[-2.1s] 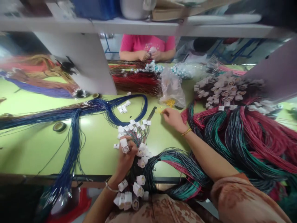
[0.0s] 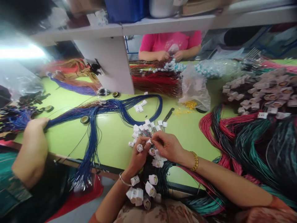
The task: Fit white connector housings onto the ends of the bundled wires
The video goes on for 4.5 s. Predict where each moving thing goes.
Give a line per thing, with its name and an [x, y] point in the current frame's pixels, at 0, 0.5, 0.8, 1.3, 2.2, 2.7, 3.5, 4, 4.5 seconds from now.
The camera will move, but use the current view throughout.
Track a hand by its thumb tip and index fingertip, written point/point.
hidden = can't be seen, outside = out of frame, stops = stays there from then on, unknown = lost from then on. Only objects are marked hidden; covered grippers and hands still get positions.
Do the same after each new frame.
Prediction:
left hand: [151, 142]/[150, 142] [152, 141]/[153, 144] [145, 140]/[151, 143] [157, 145]/[156, 144] [151, 142]/[154, 145] [150, 142]/[155, 146] [154, 150]/[157, 155] [163, 175]/[165, 174] [175, 198]/[172, 189]
right hand: [155, 140]/[154, 143] [161, 133]/[157, 130] [189, 112]/[186, 111] [181, 115]/[181, 117] [157, 138]/[156, 140] [155, 142]/[154, 144] [161, 133]/[164, 138] [151, 140]/[158, 145] [148, 158]/[149, 149]

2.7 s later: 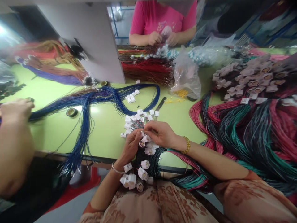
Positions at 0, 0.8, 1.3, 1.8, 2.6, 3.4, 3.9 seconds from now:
wire bundle with white connectors: [141, 147] [140, 148] [142, 148] [142, 151] [146, 158] [143, 147] [141, 149]
left hand: [142, 131]/[147, 135] [146, 139]/[149, 144] [155, 161]/[156, 160] [165, 179]/[163, 172] [161, 147]/[157, 132] [149, 131]/[148, 125] [144, 125]/[147, 126]
right hand: [147, 131]/[145, 133] [153, 122]/[155, 127] [143, 130]/[150, 134] [140, 147]/[142, 138] [147, 156]/[145, 137] [176, 102]/[177, 103] [164, 105]/[165, 106]

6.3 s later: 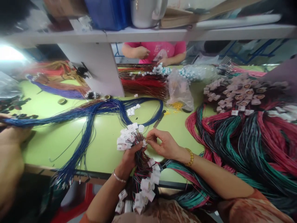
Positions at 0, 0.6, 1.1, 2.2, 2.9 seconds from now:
left hand: [144, 142]/[142, 144] [145, 142]/[141, 137] unknown
right hand: [149, 141]/[149, 142] [147, 144]/[141, 140] [146, 142]/[141, 140] [172, 113]/[175, 116] [147, 135]/[148, 135]

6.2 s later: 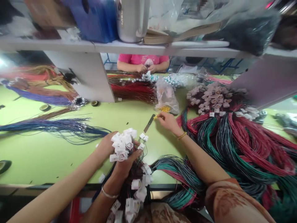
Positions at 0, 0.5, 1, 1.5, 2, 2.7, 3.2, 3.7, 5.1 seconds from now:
wire bundle with white connectors: hidden [137, 164] [134, 164] [132, 164] [133, 165] [133, 165] [132, 166] [148, 190] [133, 166]
right hand: [156, 119]/[155, 120] [155, 119]/[156, 120] [147, 127]/[147, 125] [140, 136]/[140, 135] [141, 140]/[140, 143] [141, 142]/[143, 140] [141, 147]/[136, 144] [122, 154]/[115, 140] [150, 111]/[146, 107]

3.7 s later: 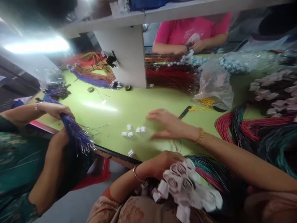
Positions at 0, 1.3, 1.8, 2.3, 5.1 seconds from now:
wire bundle with white connectors: [179, 180] [163, 152] [164, 149] [161, 149] hidden
left hand: [185, 183]/[185, 174] [169, 133]/[169, 139] [172, 132]/[169, 129] [170, 131]/[165, 130] unknown
right hand: [152, 137]/[147, 124] [189, 99]/[185, 95] [191, 111]/[190, 111] [194, 107]/[195, 110] [200, 109]/[199, 110]

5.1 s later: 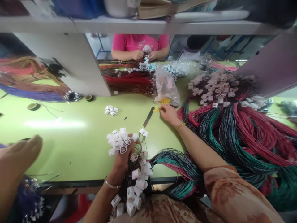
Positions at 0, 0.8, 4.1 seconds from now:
right hand: [161, 110]/[160, 111] [137, 132]/[137, 131] [138, 136]/[136, 139]

